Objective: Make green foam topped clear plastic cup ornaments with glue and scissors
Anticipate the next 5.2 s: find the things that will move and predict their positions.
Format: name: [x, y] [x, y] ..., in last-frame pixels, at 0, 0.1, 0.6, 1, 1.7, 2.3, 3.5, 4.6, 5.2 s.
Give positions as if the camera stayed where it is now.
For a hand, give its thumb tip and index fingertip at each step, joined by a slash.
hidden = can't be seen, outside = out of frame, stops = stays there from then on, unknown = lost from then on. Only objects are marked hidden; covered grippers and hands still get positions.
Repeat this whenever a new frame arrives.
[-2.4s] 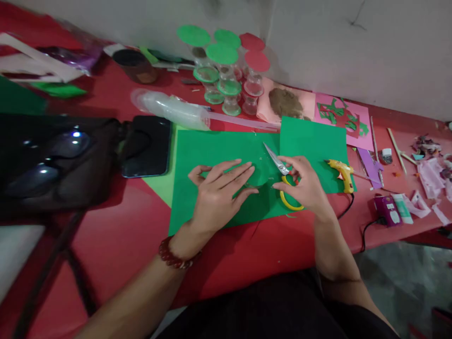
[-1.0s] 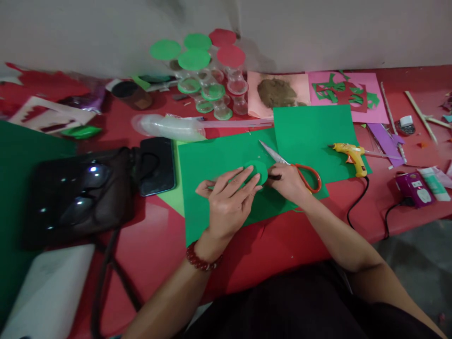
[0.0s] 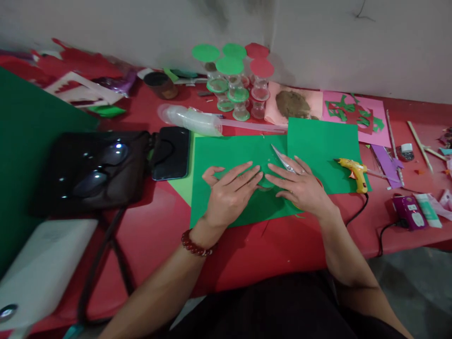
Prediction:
clear cup ornament with green foam top: [265, 177] [265, 177] [264, 177] [262, 182] [262, 184] [262, 190] [260, 190] [255, 191] [259, 188]
right hand: [276, 195]/[260, 180] [275, 195]/[261, 178] [262, 199]/[254, 171] [256, 214]/[270, 151] [259, 211]/[265, 165] [271, 190]/[260, 177] [260, 190]/[264, 176] [247, 202]/[255, 179] [249, 205]/[261, 170]

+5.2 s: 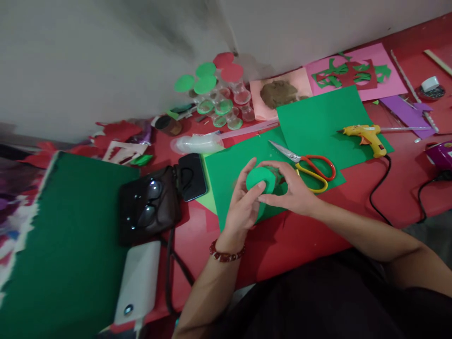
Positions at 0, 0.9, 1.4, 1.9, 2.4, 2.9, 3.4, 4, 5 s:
clear cup ornament with green foam top: [263, 182] [267, 184] [265, 185] [259, 185] [242, 176] [236, 169] [238, 171] [244, 178] [255, 172]
left hand: [265, 180]/[256, 160] [264, 193]/[255, 158] [280, 193]/[260, 170] [278, 208]/[252, 167] [245, 179]/[245, 165] [227, 166]/[235, 168] [226, 163]/[240, 168] [239, 168]/[243, 170] [248, 169]/[245, 157]
right hand: [257, 199]/[260, 165] [267, 185]/[267, 166] [267, 188]/[262, 165] [271, 221]/[255, 160] [287, 164]/[289, 157] [306, 171]/[306, 162] [294, 159]/[299, 159] [278, 166]/[290, 176] [267, 179]/[241, 158]

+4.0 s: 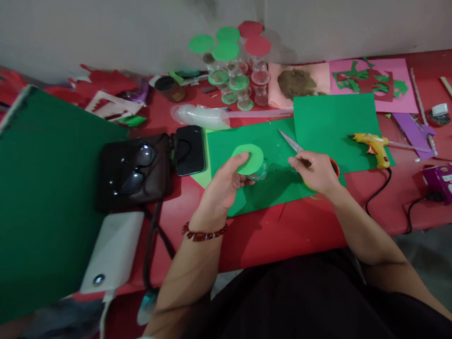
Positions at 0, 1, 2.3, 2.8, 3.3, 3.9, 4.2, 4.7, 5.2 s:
clear cup ornament with green foam top: [251, 163] [265, 159] outside stops
left hand: [249, 152]/[250, 155] [259, 154]/[254, 142] [250, 154]/[243, 152] [241, 148]/[234, 137] [245, 152]/[244, 146] [240, 154]/[242, 150] [237, 155]/[239, 151] [238, 155]/[238, 151] [237, 150]/[239, 153]
right hand: [287, 158]/[295, 170] [273, 169]/[254, 141] [308, 92]/[310, 119] [309, 143]/[312, 156] [305, 147]/[308, 154] stops

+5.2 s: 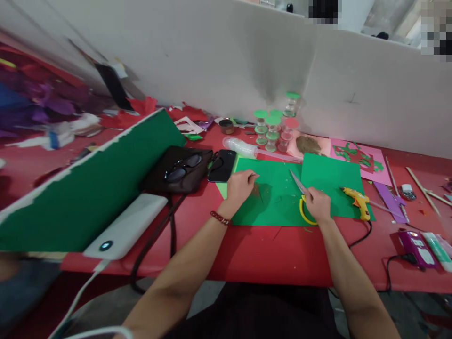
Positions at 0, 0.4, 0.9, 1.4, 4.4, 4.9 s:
small clear plastic cup: hidden hidden hidden hidden [284, 191] [292, 186]
left hand: [254, 177]/[254, 180] [249, 159]/[256, 158] [254, 153]/[258, 153] [253, 152]/[252, 146] [222, 146]/[224, 152] [266, 181]/[264, 177]
right hand: [305, 190]/[306, 198] [304, 193]/[305, 201] [295, 198]/[299, 208] [294, 194]/[298, 208] [283, 199]/[281, 202] [289, 190]/[287, 191]

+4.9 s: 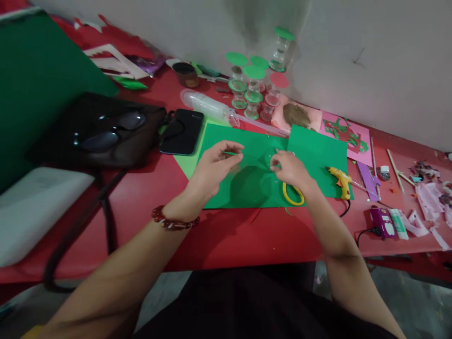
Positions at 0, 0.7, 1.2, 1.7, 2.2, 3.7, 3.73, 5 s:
scissors with yellow and orange handles: [288, 176] [288, 176] [289, 170] [304, 194] [307, 194] [319, 159] [320, 156] [265, 185]
small clear plastic cup: [276, 164] [266, 174] [262, 169] [258, 169] [263, 171] [252, 160] [251, 159] [244, 153]
yellow hot glue gun: [342, 180] [342, 180] [342, 180] [342, 180] [342, 180] [366, 184] stops
left hand: [244, 156]/[242, 151] [269, 179]/[268, 166] [263, 170]/[262, 162] [261, 172]/[260, 159] [265, 175]/[264, 167] [252, 162]/[254, 151] [251, 161]/[253, 150] [237, 141]/[245, 145]
right hand: [272, 169]/[270, 169] [263, 170]/[262, 153] [293, 192]/[294, 176] [301, 218]/[302, 201] [346, 192]/[347, 192] [313, 177]/[306, 162] [318, 169]/[306, 156] [276, 201]/[254, 192]

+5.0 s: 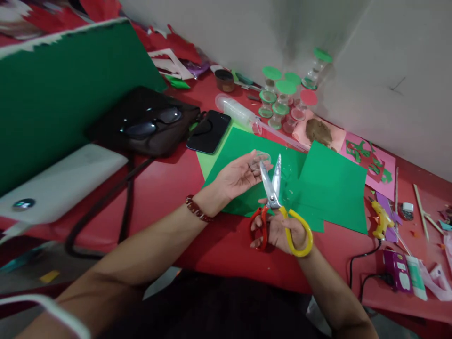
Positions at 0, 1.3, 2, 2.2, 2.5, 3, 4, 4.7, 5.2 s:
scissors with yellow and orange handles: [274, 202] [272, 202] [247, 231] [237, 239] [237, 224] [231, 227] stops
small clear plastic cup: [260, 163] [258, 169] [243, 180] [242, 180] [244, 169] [246, 168] [245, 168] [244, 170] [242, 172]
left hand: [256, 150]/[263, 155] [255, 154]/[264, 165] [243, 164]/[250, 178] [239, 166]/[253, 180] [240, 156]/[262, 168] [241, 151]/[256, 162] [241, 152]/[256, 162] [242, 153]/[256, 163] [242, 156]/[250, 170]
right hand: [281, 221]/[262, 204] [282, 205]/[263, 202] [254, 229]/[246, 228] [245, 232]/[240, 235] [244, 216]/[238, 221] [253, 213]/[234, 213] [245, 218]/[229, 209] [244, 221]/[231, 212] [246, 221]/[233, 213]

